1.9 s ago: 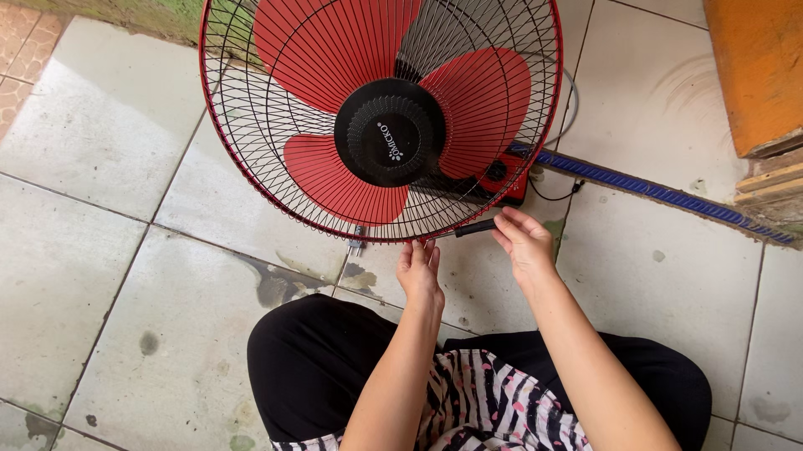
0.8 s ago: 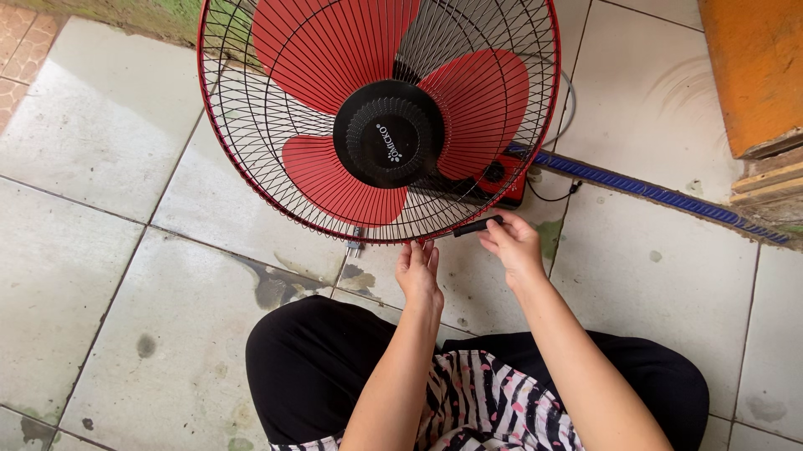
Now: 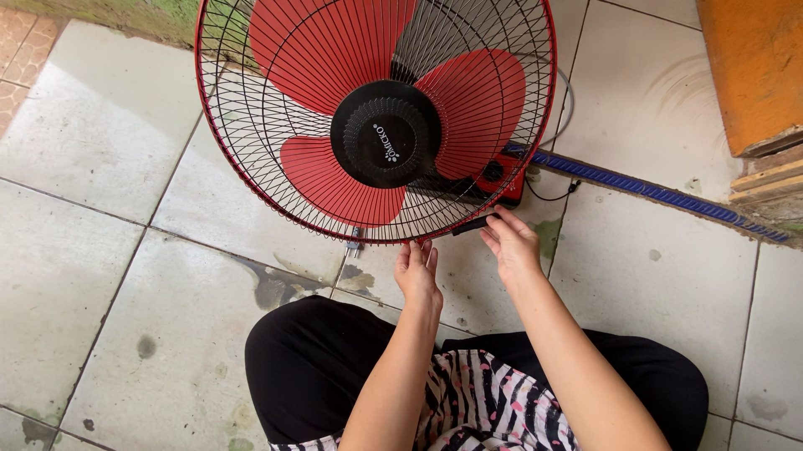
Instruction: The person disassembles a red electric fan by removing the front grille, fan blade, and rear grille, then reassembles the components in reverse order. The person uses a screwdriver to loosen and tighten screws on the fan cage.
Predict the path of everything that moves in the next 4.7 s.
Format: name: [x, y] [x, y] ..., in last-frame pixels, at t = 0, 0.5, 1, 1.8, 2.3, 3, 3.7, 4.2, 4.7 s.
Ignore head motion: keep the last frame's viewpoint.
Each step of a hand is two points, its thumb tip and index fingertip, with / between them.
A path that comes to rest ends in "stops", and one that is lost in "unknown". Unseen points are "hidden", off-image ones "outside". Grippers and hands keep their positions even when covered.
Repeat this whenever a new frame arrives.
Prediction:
black-handled screwdriver: [464, 228] [486, 241] [478, 271] [491, 285] stops
black wire front grille: [385, 133] [385, 133] [385, 133] [363, 145] [356, 148] [358, 148] [356, 149] [362, 151] [367, 151]
left hand: [413, 244]/[412, 239] [412, 244]/[411, 239] [417, 246]/[422, 241] [541, 140]/[506, 66] [523, 126]/[489, 79] [513, 121]/[488, 85] [517, 139]/[489, 89] [515, 150]/[491, 100] [524, 159]/[503, 114]
right hand: [489, 219]/[494, 207] [509, 222]/[510, 211] [492, 251]/[497, 240] [543, 97]/[535, 94] [540, 99]/[531, 98] [543, 97]/[526, 97] [558, 47]/[539, 56] [545, 35]/[545, 32] [542, 30]/[526, 35]

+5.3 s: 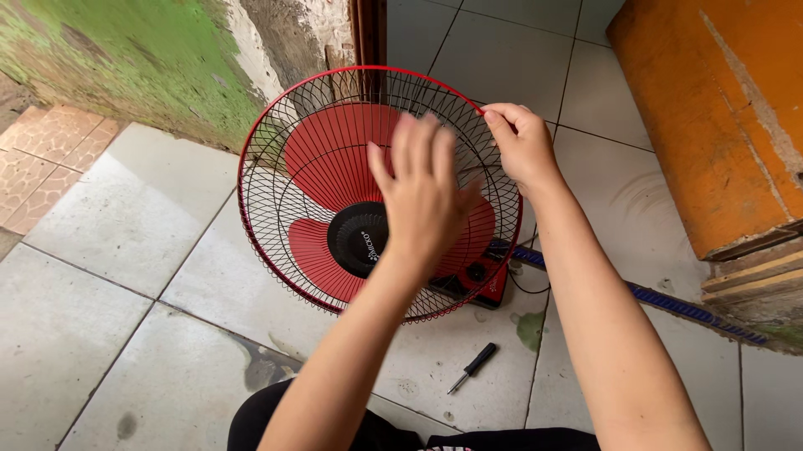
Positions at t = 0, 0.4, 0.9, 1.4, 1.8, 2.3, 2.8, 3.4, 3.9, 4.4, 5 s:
black wire front grille: [366, 232] [367, 226] [379, 223] [382, 225] [381, 227] [381, 227] [379, 228] [371, 221] [387, 227] [452, 232] [775, 296]
left hand: [475, 181]/[445, 135] [448, 125]/[384, 89] [436, 106]/[388, 78] [423, 106]/[409, 69] [455, 137]/[397, 81] [442, 115]/[396, 90] [429, 108]/[398, 94] [439, 97]/[397, 83] [423, 94]/[381, 47] [292, 158]/[270, 148] [555, 167]/[529, 132]
right hand: [485, 112]/[480, 110] [463, 103]/[465, 98] [473, 94]/[472, 98] [475, 97]/[467, 107] [467, 96]/[462, 104] [469, 94]/[466, 104] [476, 97]/[460, 105] [511, 157]/[494, 174] [535, 158]/[517, 170] [616, 174]/[596, 182] outside

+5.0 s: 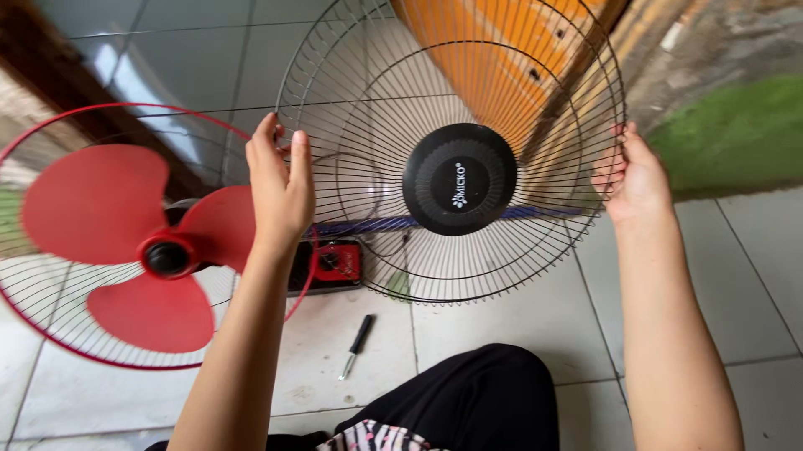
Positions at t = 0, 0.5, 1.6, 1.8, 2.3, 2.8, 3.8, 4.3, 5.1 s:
black wire front grille: [459, 177] [707, 215] [661, 308] [660, 308] [664, 307] [466, 292] stops
red plastic rim ring: [153, 236] [153, 236] [153, 236] [153, 236] [153, 236] [153, 236] [180, 245] [179, 240] [174, 242]
left hand: [301, 138]/[272, 115] [495, 203]/[471, 185] [547, 282]/[516, 284] [547, 282]/[516, 283] [541, 280]/[518, 279] [505, 251]/[487, 227] [1, 208]/[7, 207] [7, 212]/[15, 207] [10, 216]/[4, 207]
right hand: [631, 123]/[617, 134] [770, 220]/[752, 227] [731, 339]/[728, 345] [729, 338]/[725, 345] [735, 326]/[743, 333] [584, 246]/[589, 237] [233, 125]/[239, 109] [231, 122]/[231, 115] [225, 127]/[222, 117]

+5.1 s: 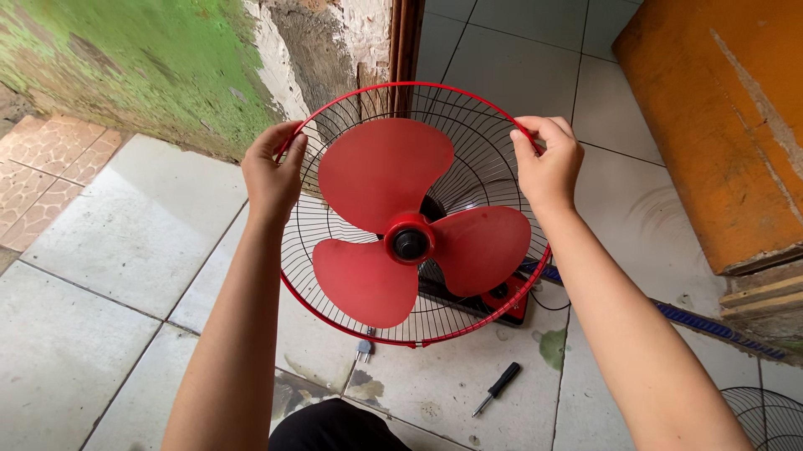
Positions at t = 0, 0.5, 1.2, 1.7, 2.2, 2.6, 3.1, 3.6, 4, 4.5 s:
red plastic rim ring: [413, 213] [410, 215] [413, 213] [406, 216] [405, 215] [418, 232] [426, 234] [555, 255] [616, 288] [591, 337]
left hand: [303, 136]/[299, 126] [397, 110]/[378, 72] [490, 115]/[478, 97] [487, 114]/[473, 102] [438, 94]/[439, 84] [345, 133]/[329, 107] [312, 198]/[299, 176] [456, 233]/[445, 198] [556, 245]/[569, 219] [528, 258]/[531, 243]
right hand: [516, 131]/[518, 122] [507, 121]/[510, 117] [510, 125]/[509, 116] [514, 126]/[515, 116] [509, 127]/[511, 117] [505, 134]/[508, 125] [539, 145]/[540, 135] [720, 222]/[718, 214] [734, 298]/[738, 290] [697, 380]/[735, 359]

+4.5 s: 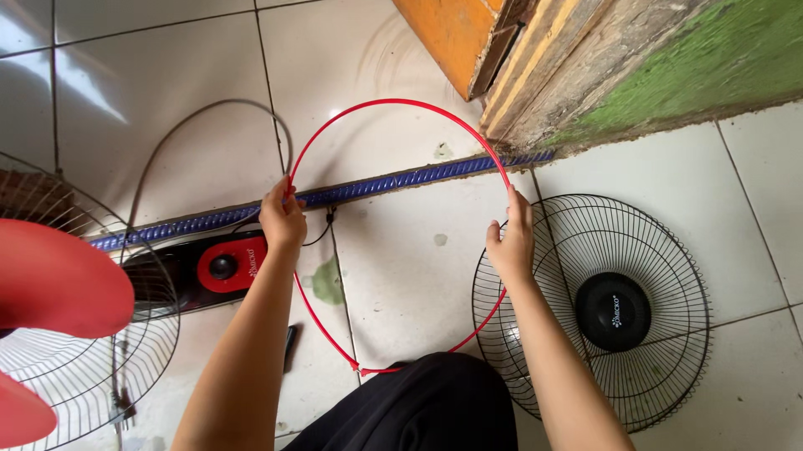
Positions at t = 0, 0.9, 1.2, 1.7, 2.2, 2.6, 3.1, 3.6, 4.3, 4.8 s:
black blade cap nut: outside outside outside outside outside outside outside outside outside [131, 289]
left hand: [290, 197]/[287, 178] [294, 213]/[280, 194] [301, 217]/[285, 190] [295, 231]/[292, 199] [43, 325]/outside [58, 333]/outside [44, 342]/outside [46, 337]/outside [55, 336]/outside [64, 330]/outside
right hand: [495, 225]/[513, 187] [502, 219]/[498, 194] [487, 224]/[493, 195] [364, 210]/[355, 183] [26, 319]/outside outside [13, 348]/[21, 321] outside outside [163, 294]/[155, 259]

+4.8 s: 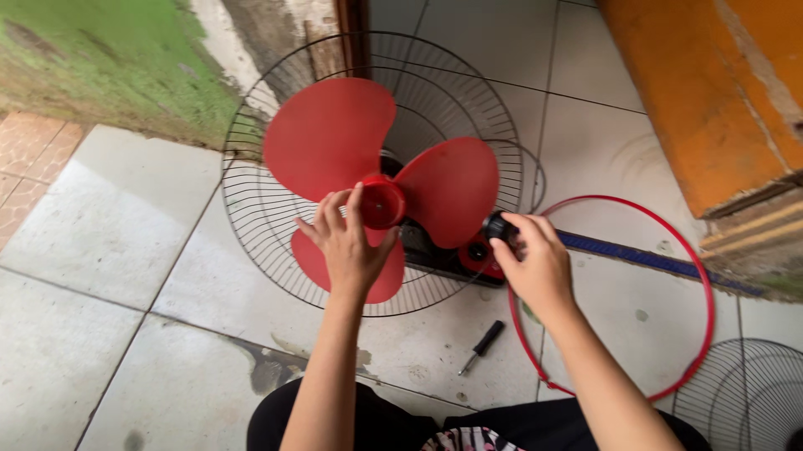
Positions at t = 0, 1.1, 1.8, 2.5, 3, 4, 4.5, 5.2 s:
black blade cap nut: [499, 228] [609, 313] [607, 315] [613, 321] [623, 289] [409, 217] [386, 217] [383, 217]
left hand: [395, 232]/[359, 184] [586, 346]/[600, 313] [592, 330]/[581, 319] [599, 329]/[598, 309] [599, 294]/[602, 284] [408, 237]/[371, 188] [392, 232]/[375, 195] [394, 229]/[360, 194]
right hand: [497, 242]/[506, 216] [594, 318]/[608, 307] [629, 330]/[618, 321] [614, 331]/[609, 318] [614, 301]/[626, 283] [410, 231]/[415, 202] [398, 228]/[384, 207] [401, 236]/[384, 201]

